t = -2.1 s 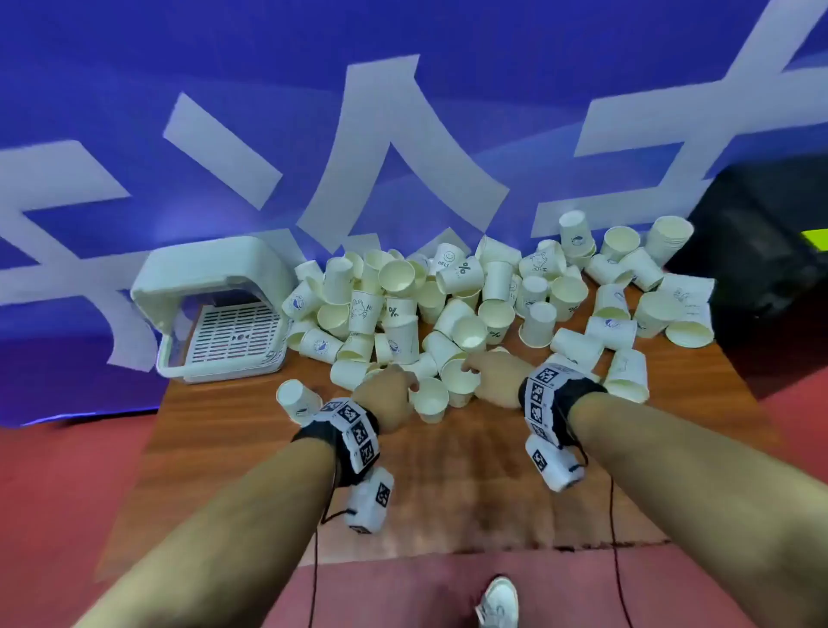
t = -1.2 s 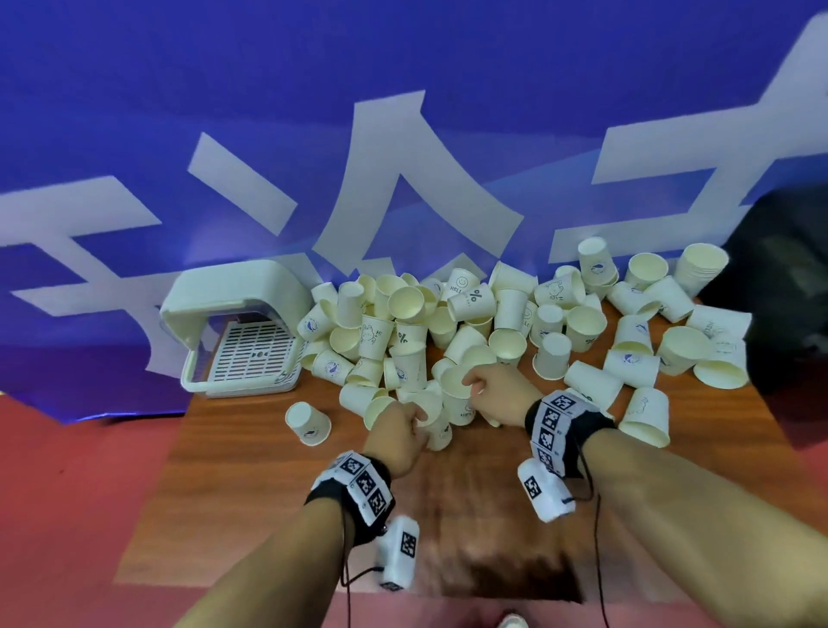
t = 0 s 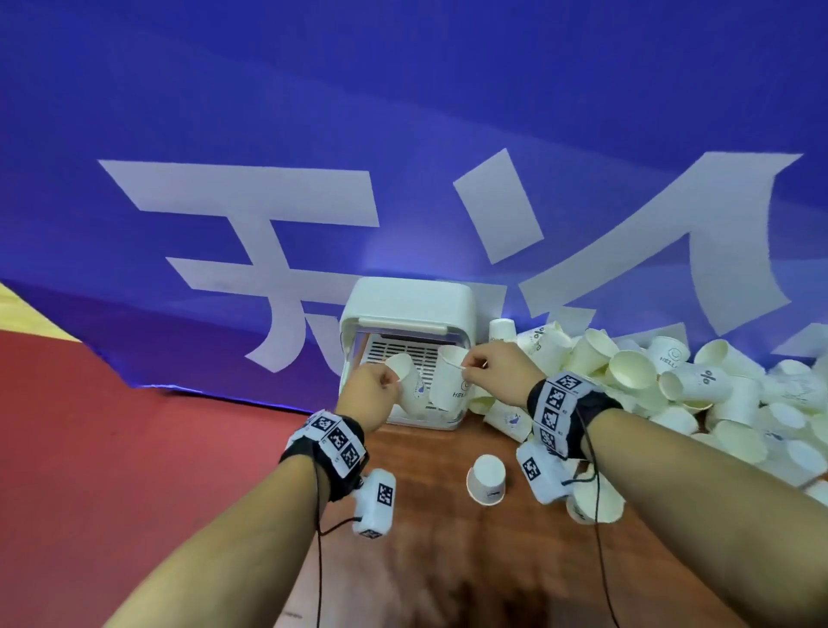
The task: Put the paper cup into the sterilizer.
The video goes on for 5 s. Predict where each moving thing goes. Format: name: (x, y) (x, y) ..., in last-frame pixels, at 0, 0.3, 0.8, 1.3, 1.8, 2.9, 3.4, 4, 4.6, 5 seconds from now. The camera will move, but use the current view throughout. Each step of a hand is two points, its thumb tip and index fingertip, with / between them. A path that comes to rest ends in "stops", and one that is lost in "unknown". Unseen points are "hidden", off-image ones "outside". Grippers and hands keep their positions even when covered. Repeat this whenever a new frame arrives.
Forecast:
white paper cup: (406, 381) (370, 371) (368, 375) (364, 383) (362, 383) stops
white paper cup with lettering: (449, 378) (416, 376) (399, 375) (394, 386) (397, 385) (403, 388) stops
paper cup with blue logo: (486, 479) (486, 479) (486, 479) hidden hidden hidden (499, 483) (522, 475) (497, 433) (438, 405)
white paper cup: (595, 499) (595, 499) (595, 499) (595, 499) (595, 499) (595, 499) (595, 499) (589, 492) (539, 438) (468, 394)
left hand: (396, 383)/(398, 389) (358, 379)/(365, 382) (357, 388)/(365, 384) (353, 399)/(360, 398) (356, 392)/(361, 386) (522, 476)/(527, 449) (504, 493)/(508, 459) (523, 469)/(505, 471) (514, 441)/(486, 417) (426, 384)/(422, 393)
right hand: (467, 373)/(465, 380) (431, 372)/(428, 379) (410, 377)/(405, 380) (405, 392)/(400, 395) (407, 390)/(403, 390) (630, 461)/(613, 457) (632, 491)/(616, 475) (615, 506)/(606, 502) (555, 429)/(556, 434) (481, 389)/(480, 394)

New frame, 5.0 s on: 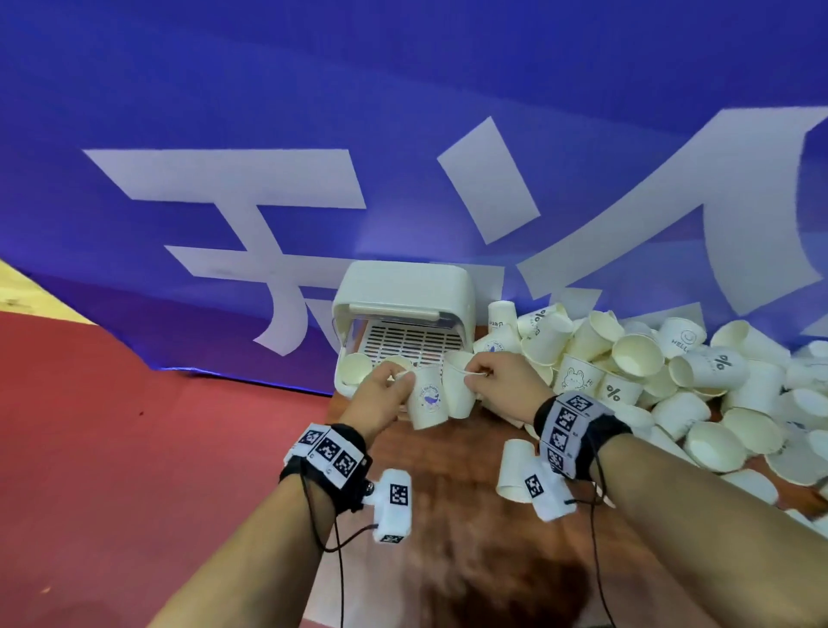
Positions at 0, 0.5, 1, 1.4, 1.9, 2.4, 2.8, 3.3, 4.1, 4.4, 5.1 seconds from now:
paper cup with blue logo: (427, 395) (380, 351) (394, 366) stops
white paper cup: (458, 383) (430, 360) (431, 369) (432, 376) stops
paper cup with percent sign: (516, 470) (516, 470) (516, 470) (516, 470) (516, 470) (523, 469) (518, 467) (514, 457) (450, 409) (385, 377) (346, 354)
paper cup with blue logo: (625, 426) (625, 426) (625, 426) (625, 426) (625, 426) (625, 426) (625, 440) (627, 436) (523, 356) (457, 352) (435, 358)
left hand: (412, 374)/(408, 383) (378, 364)/(374, 369) (394, 382)/(386, 383) (390, 392)/(387, 385) (455, 400)/(457, 401) (529, 466)/(530, 457) (537, 495)/(528, 465) (528, 484)/(515, 457) (437, 406)/(425, 385) (363, 379)/(360, 384) (337, 363)/(342, 362)
right hand: (470, 378)/(469, 384) (439, 369)/(439, 374) (440, 381)/(435, 383) (443, 390)/(437, 384) (519, 401)/(510, 393) (647, 444)/(636, 418) (645, 457)/(633, 418) (640, 450)/(629, 419) (535, 367)/(530, 375) (466, 358)/(464, 368) (438, 364)/(440, 374)

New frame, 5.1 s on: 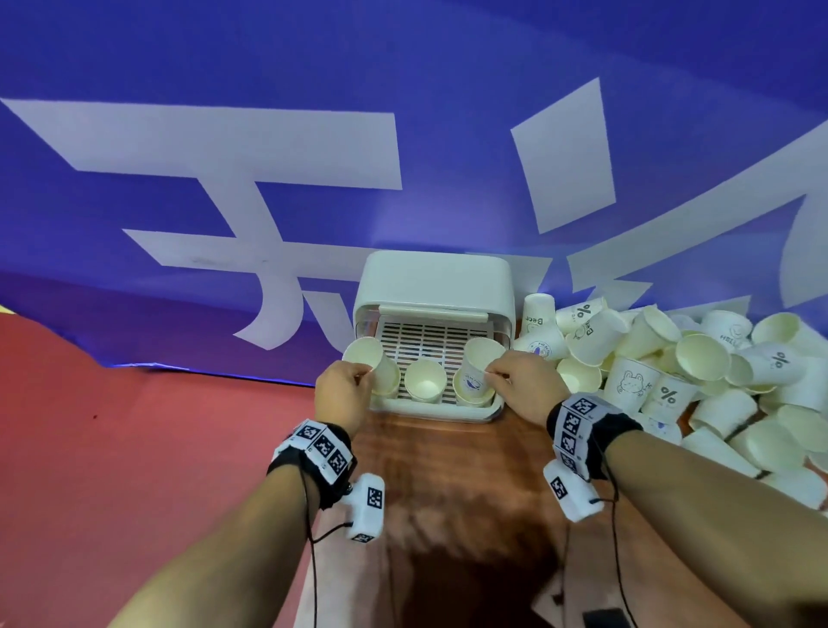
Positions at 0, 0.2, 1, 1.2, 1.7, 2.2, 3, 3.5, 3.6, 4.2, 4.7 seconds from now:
paper cup with percent sign: (367, 359) (376, 367) (382, 375) stops
paper cup with blue logo: (479, 364) (475, 372) (469, 384) stops
paper cup with HELLO smiley: (681, 490) (681, 490) (681, 490) (681, 490) (681, 490) (694, 488) (668, 490) (603, 431) (581, 415) (433, 380) (421, 364)
paper cup with HELLO smiley: hidden hidden hidden hidden hidden (750, 466) (737, 466) (689, 417) (664, 402) (512, 378) (481, 370)
left hand: (368, 376)/(372, 374) (374, 388)/(380, 388) (394, 386)/(391, 381) (426, 390)/(429, 388) (620, 432)/(620, 434) (695, 494)/(691, 472) (662, 483)/(671, 482) (594, 429)/(591, 404) (570, 421)/(569, 399) (419, 380)/(425, 389) (425, 384)/(422, 385)
right hand: (490, 374)/(490, 384) (483, 381)/(483, 390) (483, 392)/(471, 386) (510, 392)/(496, 385) (733, 448)/(710, 436) (798, 515)/(777, 477) (761, 484)/(742, 464) (734, 413)/(719, 415) (708, 404)/(698, 401) (528, 369)/(530, 383) (493, 380)/(492, 388)

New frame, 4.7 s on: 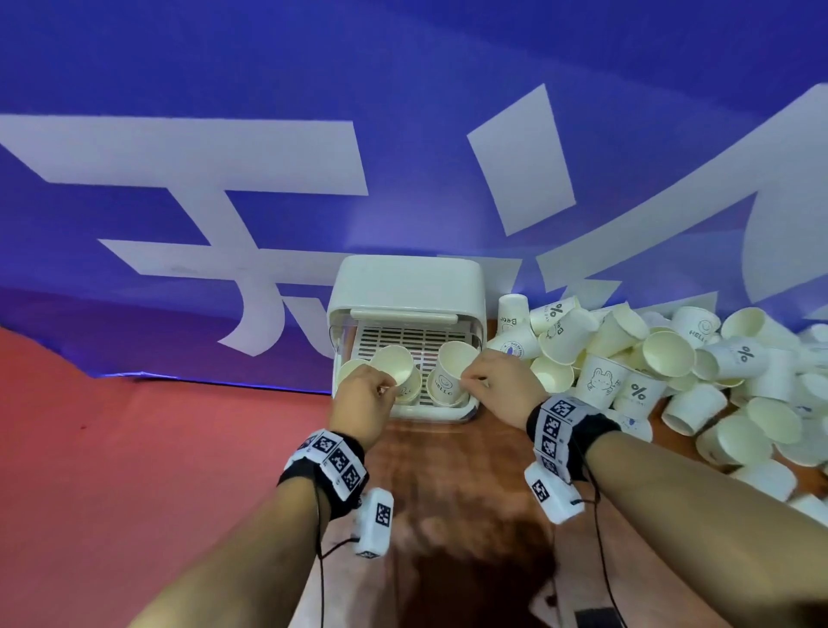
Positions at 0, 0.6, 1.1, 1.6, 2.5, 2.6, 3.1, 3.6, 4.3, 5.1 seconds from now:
white paper cup: (668, 355) (668, 355) (668, 355) (668, 355) (668, 355) (668, 355) (684, 343) (681, 350) (542, 367) (333, 363)
paper cup with percent sign: (732, 359) (732, 359) (732, 359) (732, 359) (732, 359) (732, 359) (735, 359) (724, 360) (612, 354) (406, 360)
left hand: (397, 386)/(394, 387) (399, 397)/(401, 398) (401, 397)/(402, 395) (450, 397)/(452, 393) (678, 401)/(683, 392) (676, 403)/(681, 385) (693, 367)/(701, 356) (683, 352)/(683, 329) (550, 370)/(546, 376) (331, 385)/(336, 379)
right hand: (462, 381)/(463, 389) (450, 394)/(444, 394) (451, 395)/(444, 393) (498, 392)/(488, 384) (776, 407)/(753, 397) (778, 405)/(754, 395) (766, 373)/(773, 341) (753, 356)/(747, 355) (645, 346)/(648, 368) (417, 367)/(434, 385)

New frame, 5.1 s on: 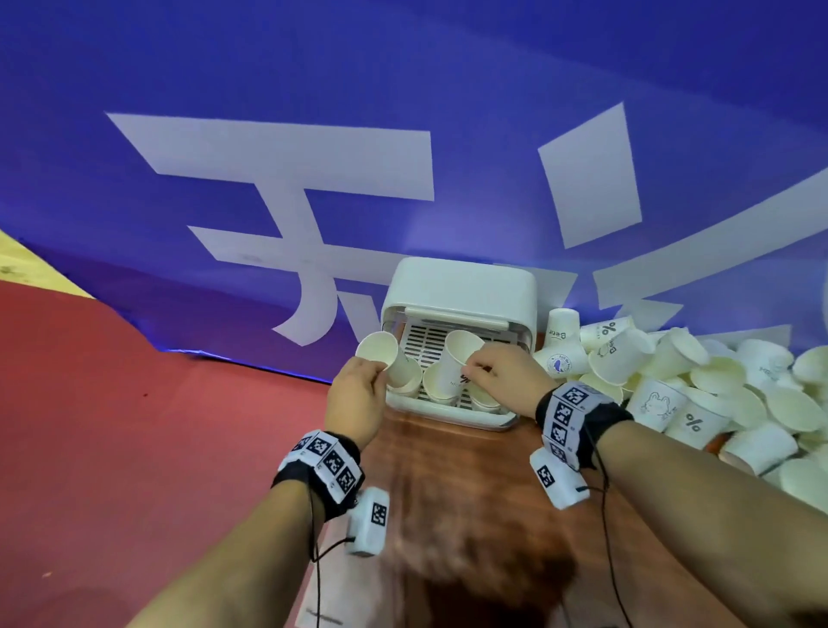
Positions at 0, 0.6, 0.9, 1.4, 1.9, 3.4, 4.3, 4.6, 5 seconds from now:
white paper cup: (384, 356) (401, 366) (404, 374) stops
paper cup with percent sign: (454, 360) (444, 368) (443, 379) stops
paper cup with animal drawing: (656, 404) (656, 404) (656, 404) (656, 404) (656, 404) (682, 409) (720, 453) (717, 458) (720, 444)
paper cup with percent sign: (699, 421) (699, 421) (699, 421) (699, 421) (699, 421) (743, 402) (802, 434) (804, 439) (800, 431)
left hand: (382, 375)/(387, 371) (401, 382)/(405, 382) (407, 389)/(409, 393) (406, 386)/(412, 385) (500, 394)/(510, 392) (676, 422)/(681, 385) (715, 463)/(720, 449) (712, 460)/(719, 451) (716, 436)/(717, 420)
right hand: (466, 367)/(481, 387) (447, 379)/(446, 386) (446, 390)/(440, 395) (458, 385)/(446, 375) (565, 401)/(548, 393) (763, 416)/(760, 417) (824, 448)/outside outside (826, 443)/outside

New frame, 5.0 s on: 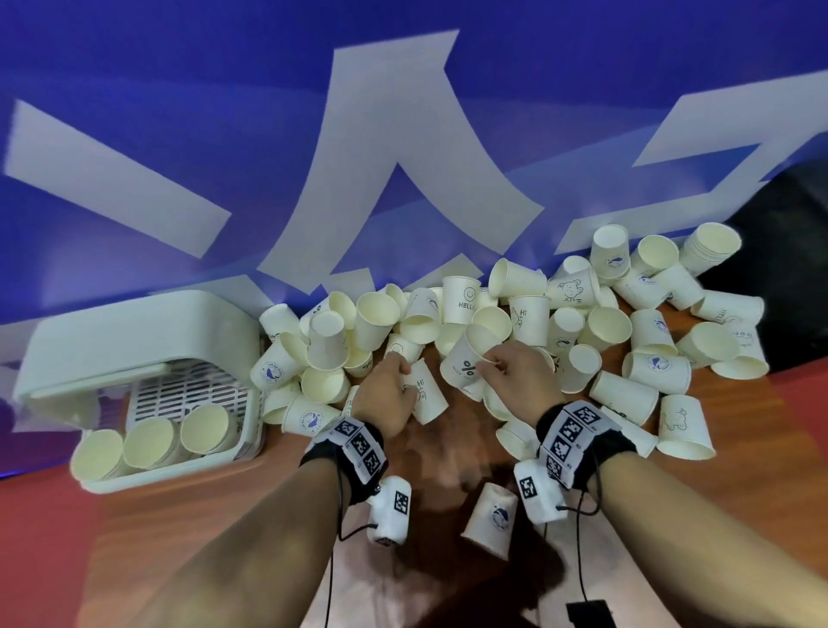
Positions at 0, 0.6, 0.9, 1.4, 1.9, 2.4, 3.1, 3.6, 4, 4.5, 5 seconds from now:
paper cup with animal drawing: (424, 391) (289, 416) (141, 432) (77, 446) (111, 451) (98, 452) stops
paper cup with percent sign: (468, 357) (344, 386) (227, 410) (190, 413) (212, 425) (203, 428) stops
paper cup with blue logo: (492, 519) (492, 519) (492, 519) (492, 519) (492, 519) (492, 519) (492, 519) (492, 519) (478, 501) (475, 487) (454, 484)
left hand: (412, 388)/(407, 374) (258, 415)/(260, 422) (120, 453)/(126, 458) (53, 475)/(60, 471) (98, 481)/(107, 476) (87, 470)/(90, 460) (305, 457)/(313, 449) (422, 488)/(429, 488) (458, 510)/(460, 507) (454, 487)/(460, 473) (431, 483)/(435, 466)
right hand: (480, 363)/(487, 376) (352, 390)/(354, 405) (229, 417)/(231, 433) (174, 435)/(183, 435) (198, 447)/(205, 451) (191, 449)/(191, 432) (419, 466)/(415, 443) (514, 491)/(507, 469) (504, 494)/(492, 469) (530, 468)/(513, 458) (529, 460)/(511, 435)

